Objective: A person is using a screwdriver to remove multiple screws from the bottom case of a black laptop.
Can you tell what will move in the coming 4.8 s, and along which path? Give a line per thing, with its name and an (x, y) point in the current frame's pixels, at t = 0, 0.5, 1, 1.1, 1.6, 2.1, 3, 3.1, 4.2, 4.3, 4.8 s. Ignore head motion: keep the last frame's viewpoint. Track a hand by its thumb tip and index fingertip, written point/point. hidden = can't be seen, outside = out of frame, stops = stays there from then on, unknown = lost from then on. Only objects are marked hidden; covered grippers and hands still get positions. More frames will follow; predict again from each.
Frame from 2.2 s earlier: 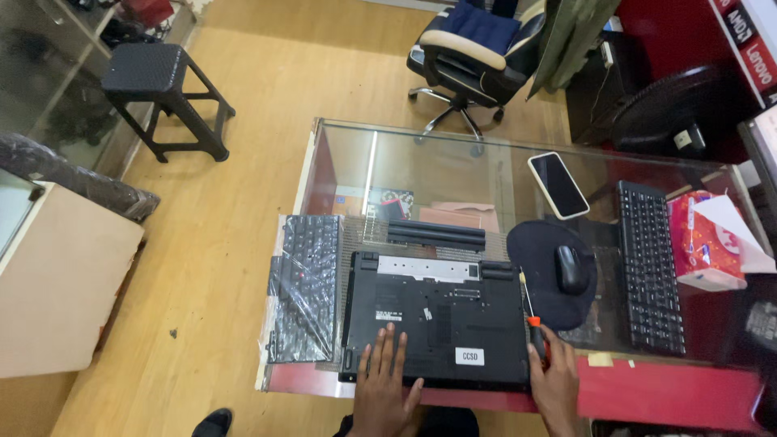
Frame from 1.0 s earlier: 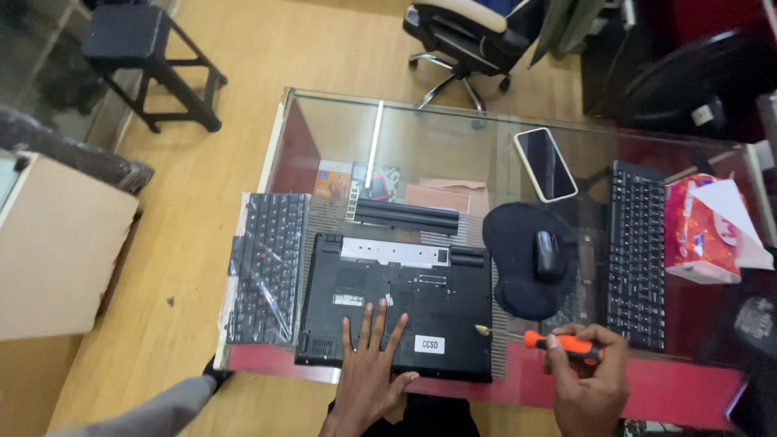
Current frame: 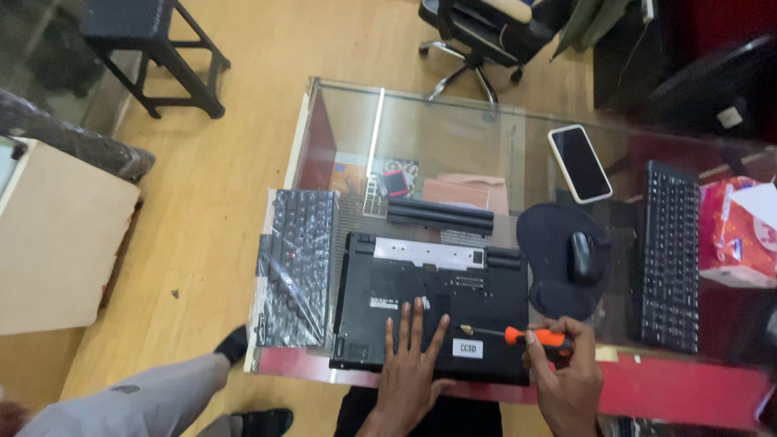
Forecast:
orange and black screwdriver: (514, 335) (493, 336) (480, 330) (476, 325) (477, 325) (471, 335) (474, 338) (474, 338) (502, 331) (502, 332) (508, 333)
left hand: (455, 386)/(447, 316) (458, 384)/(450, 315) (416, 331)/(420, 311) (416, 335)/(423, 314) (415, 348)/(427, 324) (412, 350)/(424, 326) (417, 344)/(429, 324) (418, 345)/(429, 325) (465, 330)/(484, 327) (454, 331)/(475, 328) (443, 327)/(476, 323)
right hand: (532, 337)/(552, 333) (503, 353)/(507, 355) (478, 340)/(481, 332) (494, 335)/(482, 329) (475, 329)/(480, 322) (488, 337)/(477, 328) (500, 368)/(466, 326) (476, 345)/(477, 310) (504, 320)/(510, 318) (504, 320)/(511, 319) (516, 318)/(522, 318)

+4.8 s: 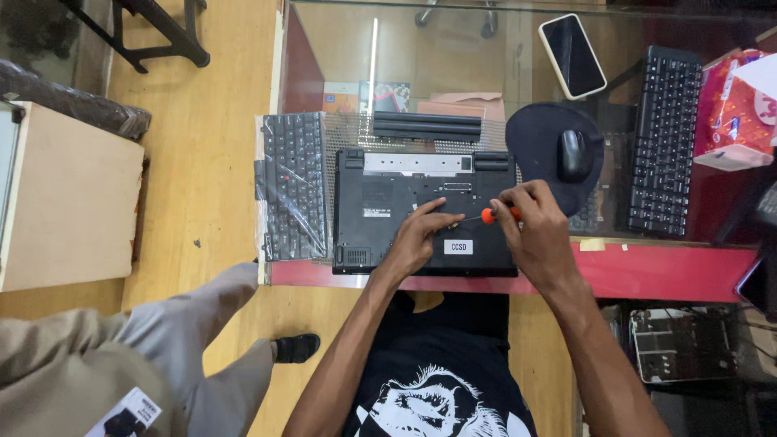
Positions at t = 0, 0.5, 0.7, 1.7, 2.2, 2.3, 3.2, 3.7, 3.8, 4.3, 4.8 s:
orange and black screwdriver: (488, 216) (487, 216) (485, 216) (469, 221) (469, 220) (463, 219) (460, 215) (459, 218) (458, 213) (467, 219) (509, 215)
left hand: (433, 227)/(463, 218) (434, 226)/(462, 219) (436, 227)/(461, 219) (426, 221)/(447, 210) (392, 263)/(405, 246) (395, 253)/(406, 239) (457, 226)/(457, 224) (456, 225)/(453, 229) (455, 224)/(447, 230) (460, 226)/(464, 229) (445, 232)/(445, 226)
right hand: (495, 201)/(501, 201) (493, 202)/(499, 200) (492, 201)/(498, 199) (464, 232)/(476, 211) (466, 235)/(478, 207) (491, 239)/(469, 212) (507, 232)/(499, 248) (487, 226)/(491, 251) (511, 224)/(485, 234) (463, 234)/(467, 203) (527, 222)/(528, 208)

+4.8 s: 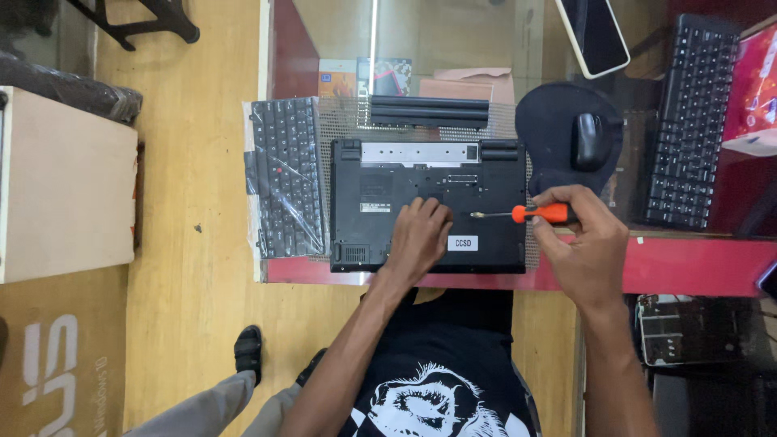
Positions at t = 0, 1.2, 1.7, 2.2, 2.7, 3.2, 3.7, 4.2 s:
orange and black screwdriver: (520, 214) (458, 180) (462, 173) (472, 180) (464, 182) (512, 182) (524, 186) hidden
left hand: (449, 225)/(449, 219) (441, 179)/(455, 165) (462, 181)/(455, 179) (470, 185)/(469, 186) (467, 189)/(463, 189) (491, 187)/(498, 183) (501, 191)/(505, 191) (493, 192)/(499, 190)
right hand: (538, 221)/(541, 207) (470, 175)/(484, 168) (477, 187)/(473, 143) (475, 184)/(479, 162) (484, 197)/(486, 219) (515, 160)/(519, 150) (532, 163)/(534, 159) (507, 185)/(532, 178)

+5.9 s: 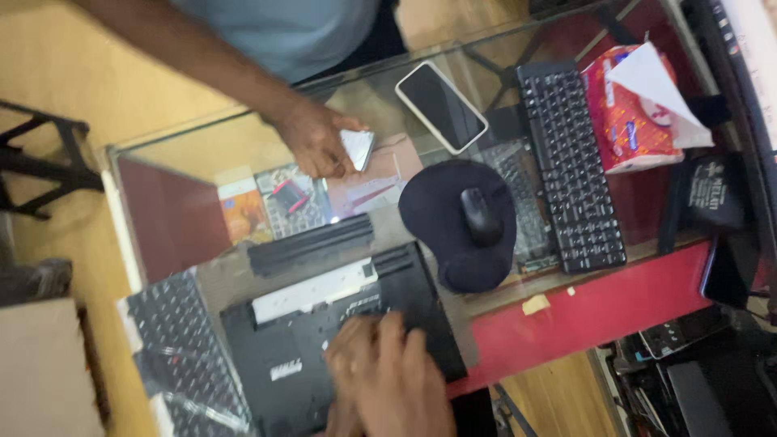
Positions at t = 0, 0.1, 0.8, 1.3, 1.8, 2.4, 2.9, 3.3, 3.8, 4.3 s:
orange and black screwdriver: hidden (393, 320) (396, 340) (473, 323) (418, 313) (424, 313) (429, 313) (432, 313) (435, 312) (438, 293)
left hand: (382, 192)/(373, 207) (396, 319)/(385, 338) (371, 347)/(370, 321) (379, 353)/(382, 325) (376, 342)/(386, 327) (414, 320)/(422, 309) (431, 305)/(430, 307) (440, 308)/(434, 306) (439, 306)/(437, 308) (436, 300)/(430, 291)
right hand: (375, 345)/(364, 318) (392, 350)/(378, 312) (395, 356)/(399, 333) (492, 332)/(489, 322) (432, 329)/(428, 313) (427, 335)/(405, 308) (434, 331)/(431, 289) (442, 333)/(428, 313) (427, 335)/(429, 292) (428, 323)/(428, 295)

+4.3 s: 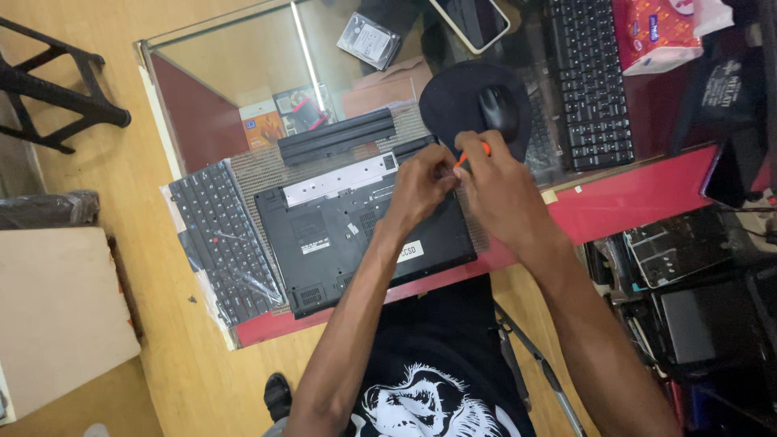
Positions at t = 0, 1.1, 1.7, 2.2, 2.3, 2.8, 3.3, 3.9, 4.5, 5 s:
orange and black screwdriver: (465, 158) (495, 230) (479, 235) (472, 242) (471, 241) (479, 250) (472, 243) (475, 239) stops
left hand: (460, 176)/(455, 166) (429, 235)/(441, 211) (403, 236)/(418, 229) (435, 240)/(449, 231) (443, 241)/(455, 230) (474, 246)/(473, 248) (473, 240)/(473, 235) (467, 240)/(464, 243) (468, 235)/(469, 235) (474, 236)/(462, 235)
right hand: (457, 174)/(459, 145) (505, 231)/(512, 215) (483, 235)/(486, 226) (471, 250)/(476, 237) (473, 253)/(483, 238) (469, 265)/(474, 227) (482, 251)/(474, 229) (467, 249)/(477, 213) (473, 248)/(482, 213) (472, 237)/(489, 215)

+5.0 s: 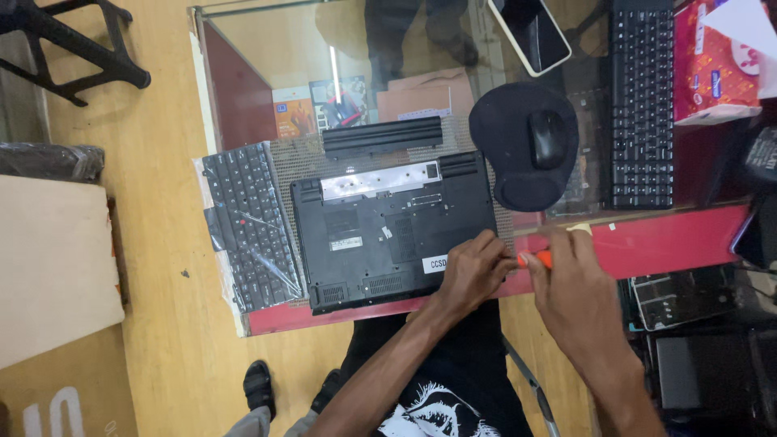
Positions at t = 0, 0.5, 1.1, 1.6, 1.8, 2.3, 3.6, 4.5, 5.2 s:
orange and black screwdriver: (524, 260) (546, 255) (540, 158) (528, 150) (508, 145) (508, 140) (512, 140) (545, 168) (534, 197)
left hand: (518, 258)/(505, 256) (464, 260)/(473, 236) (468, 267)/(479, 247) (466, 250)/(476, 241) (467, 184)/(479, 174) (505, 143)/(504, 142) (507, 154)/(514, 133) (460, 186)/(470, 164) (457, 230)/(469, 196)
right hand: (525, 261)/(545, 241) (562, 258)/(570, 250) (559, 158)/(571, 151) (542, 154)/(546, 141) (511, 138)/(528, 128) (511, 148)/(514, 111) (526, 138)/(519, 110) (563, 160)/(579, 146) (546, 197)/(552, 184)

